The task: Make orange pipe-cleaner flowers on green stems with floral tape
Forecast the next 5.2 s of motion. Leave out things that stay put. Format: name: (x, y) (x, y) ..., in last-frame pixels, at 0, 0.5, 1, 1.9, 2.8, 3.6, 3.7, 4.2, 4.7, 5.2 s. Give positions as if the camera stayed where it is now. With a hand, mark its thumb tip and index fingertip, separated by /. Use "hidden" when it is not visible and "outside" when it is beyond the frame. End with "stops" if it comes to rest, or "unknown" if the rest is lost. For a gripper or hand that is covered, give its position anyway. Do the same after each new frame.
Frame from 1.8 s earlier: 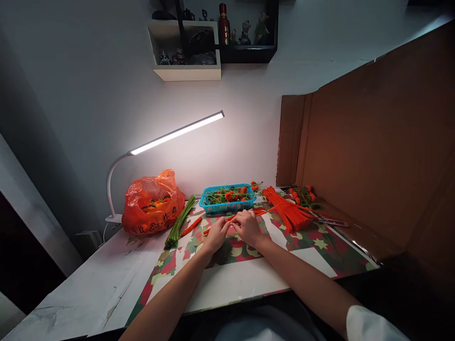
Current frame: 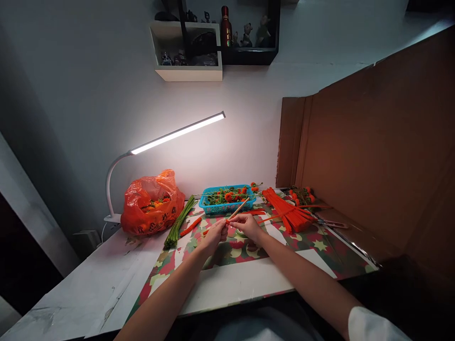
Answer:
thin wooden stick: (237, 210) (243, 218) (241, 236) (232, 218) (243, 216) (236, 222) (236, 221) (239, 208) (246, 224) (235, 227)
orange pipe cleaner: (266, 220) (272, 220) (276, 215) (268, 215) (270, 221) (271, 214) (271, 213) (270, 216) (274, 219) (267, 210)
left hand: (227, 218)/(224, 228) (229, 223)/(225, 233) (235, 236)/(226, 245) (227, 218)/(228, 229) (228, 219)/(223, 230) (232, 224)/(226, 236) (232, 223)/(226, 235) (226, 214)/(221, 226) (230, 223)/(222, 234) (232, 229)/(227, 239)
right hand: (229, 224)/(228, 224) (231, 230)/(233, 230) (234, 236)/(236, 235) (231, 220)/(231, 224) (229, 226)/(231, 229) (231, 220)/(239, 225) (231, 219)/(239, 225) (230, 219)/(232, 226) (231, 232)/(237, 235) (231, 227)/(235, 231)

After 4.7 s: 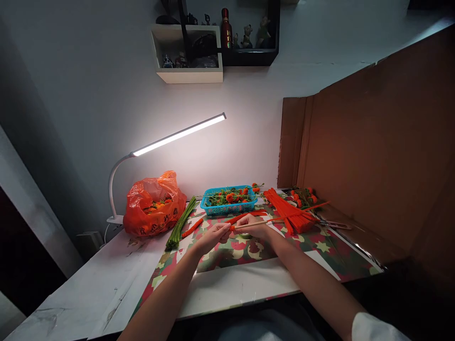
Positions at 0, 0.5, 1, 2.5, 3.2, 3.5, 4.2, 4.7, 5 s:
thin wooden stick: (247, 224) (237, 228) (237, 218) (238, 230) (238, 219) (233, 218) (242, 224) (243, 235) (236, 224)
orange pipe cleaner: (276, 220) (269, 210) (270, 211) (268, 209) (270, 210) (269, 212) (273, 225) (273, 218) (271, 214)
right hand: (233, 232)/(238, 236) (233, 227)/(237, 232) (235, 217)/(238, 223) (235, 230)/(237, 231) (237, 216)/(239, 222) (235, 217)/(236, 222) (229, 225)/(232, 228) (230, 228)/(236, 230) (232, 222)/(237, 228)

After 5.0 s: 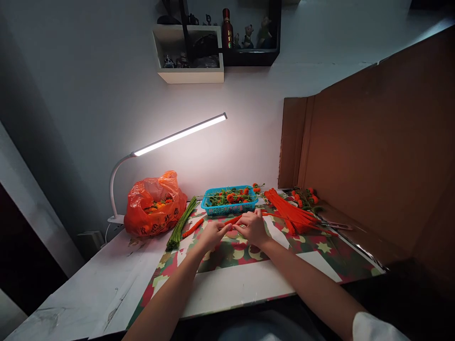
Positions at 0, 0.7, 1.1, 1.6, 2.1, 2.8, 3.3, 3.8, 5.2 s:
thin wooden stick: (237, 224) (239, 212) (246, 237) (240, 228) (237, 222) (234, 220) (239, 210) (242, 216) (241, 222)
orange pipe cleaner: (272, 214) (273, 221) (279, 229) (275, 219) (272, 215) (272, 222) (272, 221) (275, 230) (270, 212)
left hand: (232, 225)/(223, 237) (226, 215)/(219, 228) (232, 227)/(220, 236) (231, 228)/(219, 236) (232, 224)/(227, 237) (227, 217)/(222, 231) (225, 214)/(218, 227) (227, 218)/(219, 227) (234, 229)/(227, 240)
right hand: (233, 223)/(238, 228) (229, 223)/(230, 227) (231, 235)/(232, 236) (232, 230)/(232, 231) (234, 223)/(236, 227) (232, 223)/(230, 224) (232, 219)/(228, 220) (233, 224)/(236, 228) (236, 220)/(240, 225)

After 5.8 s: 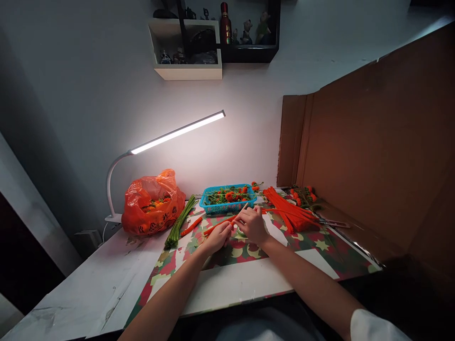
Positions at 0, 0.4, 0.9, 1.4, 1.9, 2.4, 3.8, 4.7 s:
thin wooden stick: (240, 212) (236, 209) (243, 229) (240, 231) (240, 223) (238, 215) (237, 216) (234, 209)
orange pipe cleaner: (269, 210) (269, 218) (272, 221) (269, 217) (268, 211) (265, 213) (265, 214) (264, 220)
left hand: (235, 224)/(231, 231) (228, 222)/(224, 228) (233, 229)/(226, 239) (235, 234)/(223, 241) (234, 227)/(226, 237) (230, 219)/(228, 230) (233, 221)/(226, 234) (226, 215)/(225, 227)
right hand: (234, 218)/(237, 223) (230, 220)/(232, 223) (232, 232)/(233, 232) (233, 232)/(237, 232) (233, 220)/(238, 225) (231, 220)/(233, 225) (233, 218)/(235, 224) (230, 221)/(229, 222)

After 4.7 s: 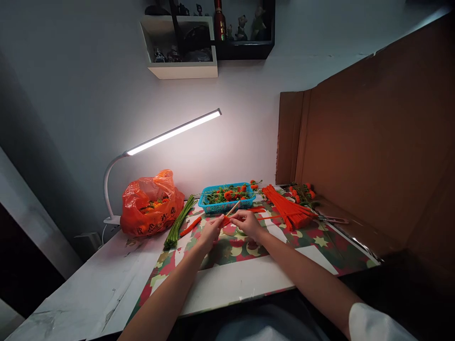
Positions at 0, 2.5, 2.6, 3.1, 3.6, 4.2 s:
thin wooden stick: (233, 208) hidden (237, 215) (244, 234) (244, 238) (248, 245)
orange pipe cleaner: (263, 218) (262, 219) (262, 219) (234, 231) (235, 235) (236, 238)
right hand: (229, 220)/(228, 221) (229, 224)/(229, 226) (230, 226)/(230, 228) (234, 239)/(237, 237) (234, 235)/(240, 239) (235, 247)/(244, 245)

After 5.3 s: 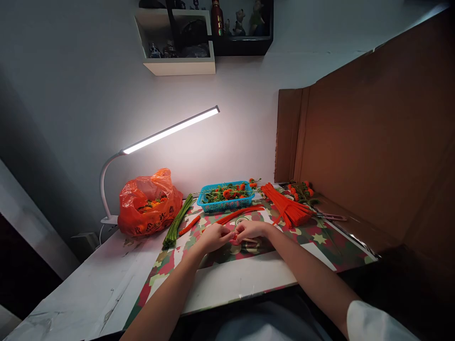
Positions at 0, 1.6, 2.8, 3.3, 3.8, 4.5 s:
thin wooden stick: (247, 240) (246, 242) (248, 241) (235, 221) (233, 206) (240, 225)
orange pipe cleaner: (235, 235) (236, 240) (236, 239) (232, 223) (226, 216) (231, 225)
left hand: (234, 234)/(224, 243) (235, 237)/(224, 245) (237, 235)/(225, 245) (231, 223)/(220, 235) unknown

